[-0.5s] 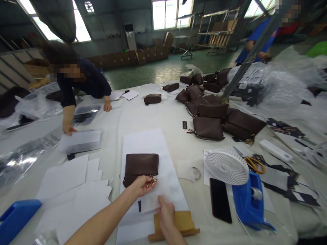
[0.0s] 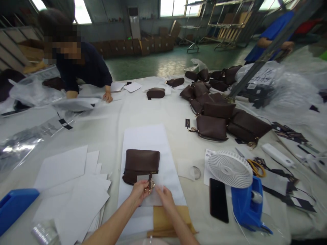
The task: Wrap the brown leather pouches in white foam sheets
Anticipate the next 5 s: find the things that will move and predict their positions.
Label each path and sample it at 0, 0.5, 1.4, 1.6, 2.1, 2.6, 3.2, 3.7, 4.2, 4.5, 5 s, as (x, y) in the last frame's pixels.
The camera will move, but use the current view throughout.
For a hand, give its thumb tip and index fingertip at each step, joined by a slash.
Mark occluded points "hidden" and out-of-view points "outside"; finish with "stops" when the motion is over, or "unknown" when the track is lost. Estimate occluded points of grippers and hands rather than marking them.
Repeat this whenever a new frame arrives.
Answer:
small white foam sheet: (148, 191) (151, 189) (152, 189) (152, 189) (151, 185) (149, 188) (152, 181) (150, 182) (148, 191) (149, 191) (143, 191)
left hand: (151, 182)/(149, 181) (148, 184)/(146, 183) (153, 180)/(152, 181) (152, 181)/(152, 179) (154, 176)/(154, 178) (152, 178)/(150, 182) (148, 181)/(151, 182) (148, 189)/(151, 180) (151, 179)/(149, 187) (152, 185)/(150, 192) (148, 188)/(145, 191)
right hand: (158, 186)/(156, 187) (159, 182)/(157, 183) (157, 178)/(156, 182) (157, 181)/(157, 181) (152, 193)/(153, 179) (151, 175)/(152, 181) (151, 178)/(153, 181) (152, 173)/(152, 181) (151, 177)/(151, 183) (156, 181)/(156, 184) unknown

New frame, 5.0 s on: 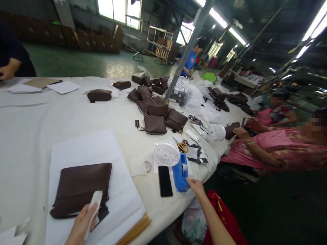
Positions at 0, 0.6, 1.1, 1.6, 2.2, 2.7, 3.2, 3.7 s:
brown leather pouch: (83, 189) (82, 187) (89, 181) (92, 180) (93, 177) (95, 179) (90, 184) (89, 184)
small white foam sheet: (93, 209) (92, 208) (99, 201) (101, 200) (103, 197) (100, 201) (103, 195) (102, 197)
piece of clear tape: hidden (187, 192) (189, 185) (158, 187) (107, 189) (112, 183) (110, 181) (107, 185)
left hand: (99, 202)/(98, 207) (98, 201)/(95, 205) (103, 193)/(102, 199) (104, 192)/(103, 197) (104, 189)/(104, 197) (101, 190)/(105, 194) (101, 186)/(103, 198) (105, 198)/(106, 202)

